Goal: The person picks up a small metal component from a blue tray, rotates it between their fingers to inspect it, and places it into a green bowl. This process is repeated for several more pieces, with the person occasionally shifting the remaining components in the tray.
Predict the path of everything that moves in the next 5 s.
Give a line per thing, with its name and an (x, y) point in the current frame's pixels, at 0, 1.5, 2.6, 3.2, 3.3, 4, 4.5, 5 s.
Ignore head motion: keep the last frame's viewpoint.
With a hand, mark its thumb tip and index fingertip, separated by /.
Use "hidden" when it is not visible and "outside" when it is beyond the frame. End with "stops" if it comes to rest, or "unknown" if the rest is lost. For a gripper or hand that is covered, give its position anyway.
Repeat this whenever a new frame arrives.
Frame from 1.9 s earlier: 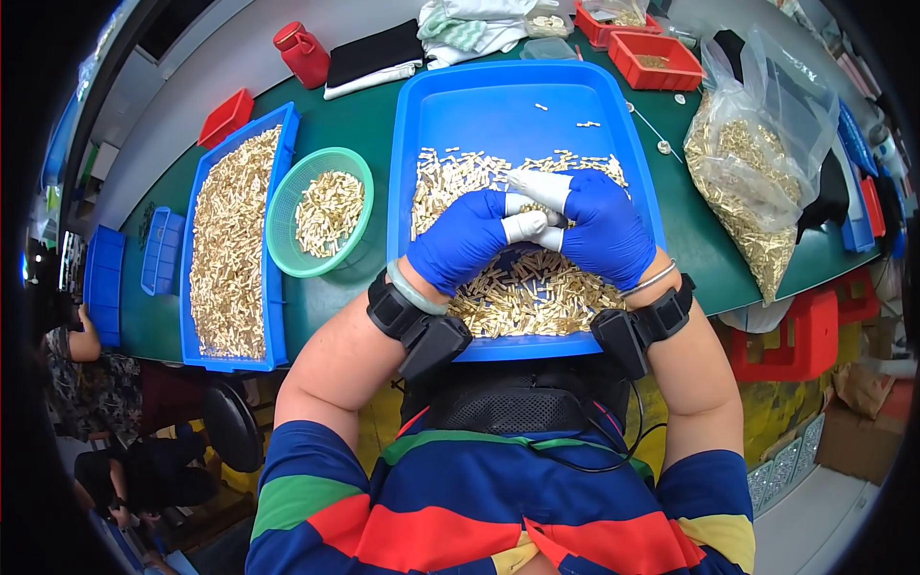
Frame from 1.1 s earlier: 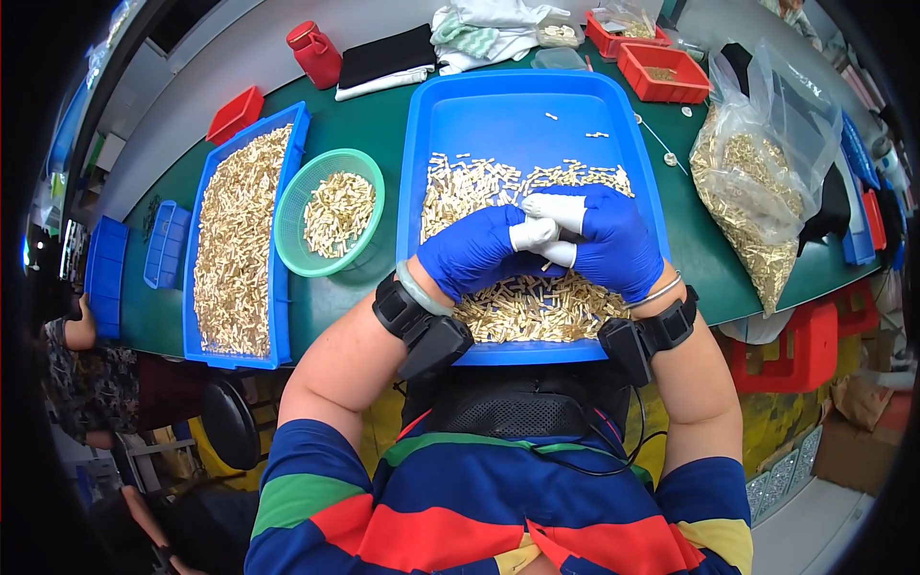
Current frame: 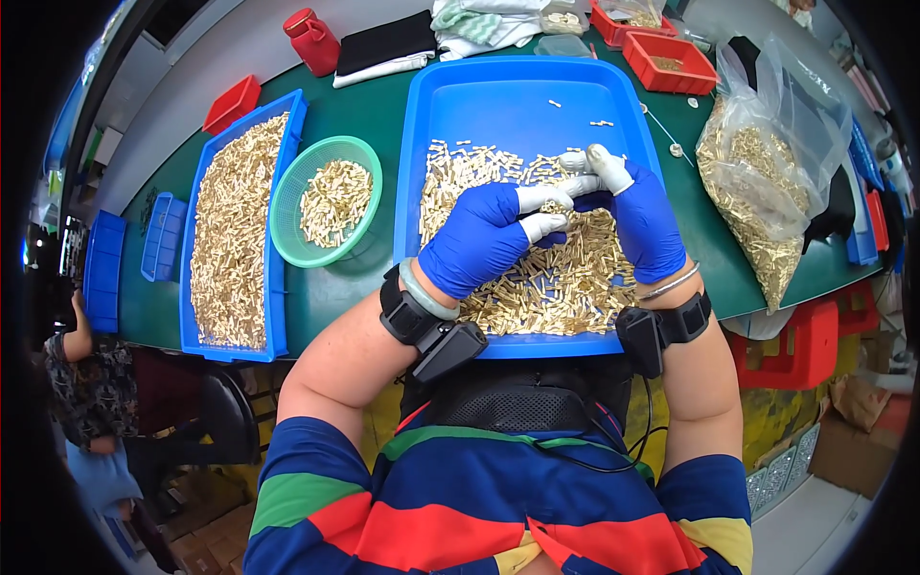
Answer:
bunch of small brass components: hidden hidden (546, 191) (543, 206) (543, 208) (524, 232) (530, 240) (558, 213)
left hand: (552, 223)/(568, 210) (471, 249)/(490, 209) (538, 184)/(554, 198) (537, 201)/(560, 215) (539, 198)/(561, 211) (539, 192)/(562, 204) (547, 199)/(568, 210) (551, 223)/(566, 213)
right hand: (597, 151)/(567, 162) (588, 159)/(556, 164) (558, 197)/(540, 169) (555, 213)/(537, 186) (554, 211)/(536, 186) (544, 217)/(532, 186) (546, 223)/(532, 186) (553, 223)/(536, 180)

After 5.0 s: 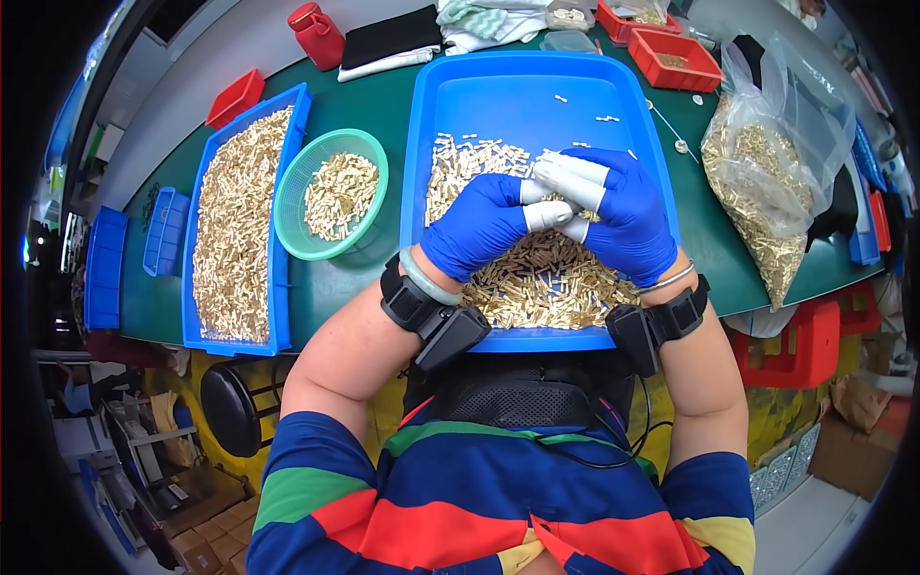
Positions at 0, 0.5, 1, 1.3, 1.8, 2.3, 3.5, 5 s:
bunch of small brass components: (565, 206) (538, 211) (548, 194) (543, 194) hidden hidden hidden hidden
bunch of small brass components: hidden hidden hidden hidden hidden hidden (558, 179) (551, 201)
left hand: (559, 215)/(573, 205) (555, 199)/(574, 170) (555, 210)/(567, 190) (544, 211)/(556, 194) (419, 192)/(431, 138) (448, 226)/(475, 196) (550, 173)/(567, 187) (550, 176)/(570, 183)
right hand: (560, 216)/(544, 172) (560, 210)/(544, 198) (600, 149)/(572, 149) (598, 150)/(570, 152) (601, 147)/(571, 149) (599, 152)/(568, 154) (569, 185)/(552, 152) (553, 210)/(543, 170)

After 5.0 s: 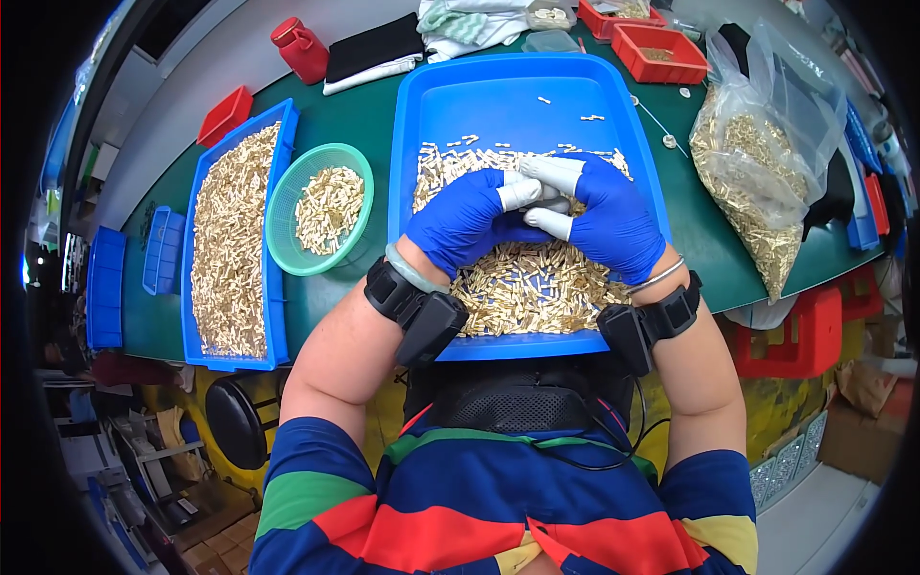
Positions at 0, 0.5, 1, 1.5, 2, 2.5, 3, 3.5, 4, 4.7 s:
bunch of small brass components: (536, 206) (545, 195) (555, 181) (544, 186) (531, 184) hidden hidden hidden hidden hidden
bunch of small brass components: hidden hidden hidden hidden hidden hidden hidden (547, 177) (547, 164) (536, 202)
left hand: (533, 180)/(555, 186) (546, 208)/(561, 202) (536, 182)/(550, 171) (545, 202)/(564, 178) (528, 198)/(536, 182) (430, 221)/(438, 168) (532, 241)/(551, 208) (544, 192)/(547, 179) (539, 172)/(552, 164) (536, 182)/(558, 197)
right hand: (538, 215)/(526, 175) (552, 211)/(533, 163) (551, 202)/(545, 164) (575, 157)/(551, 163) (581, 157)/(553, 159) (596, 138)/(567, 139) (594, 146)/(565, 144) (590, 149)/(565, 144) (557, 184)/(550, 169) (554, 188)/(534, 159)

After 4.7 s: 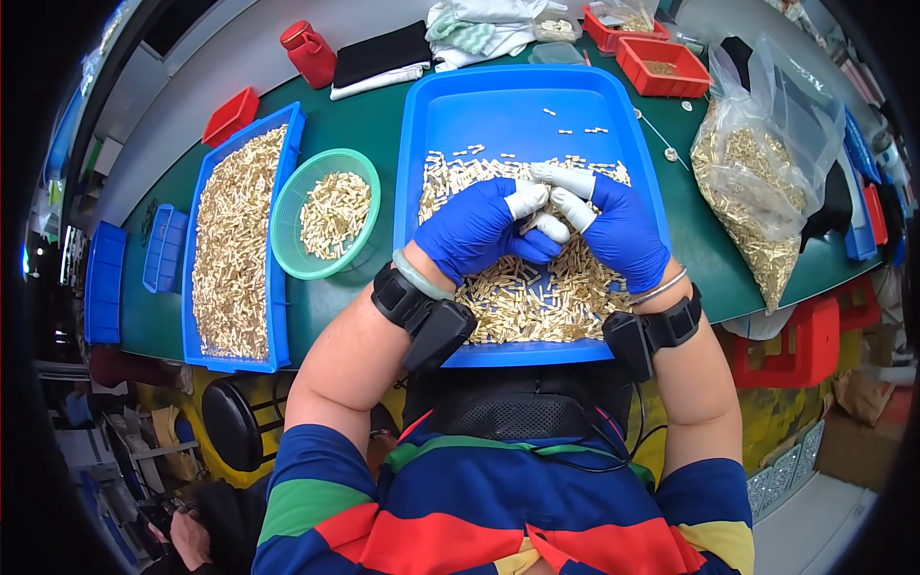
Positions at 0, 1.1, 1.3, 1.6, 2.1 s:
right hand: (558, 199)/(540, 171) (555, 208)/(532, 178) (557, 212)/(533, 185) (556, 214)/(536, 181) (545, 228)/(530, 179)

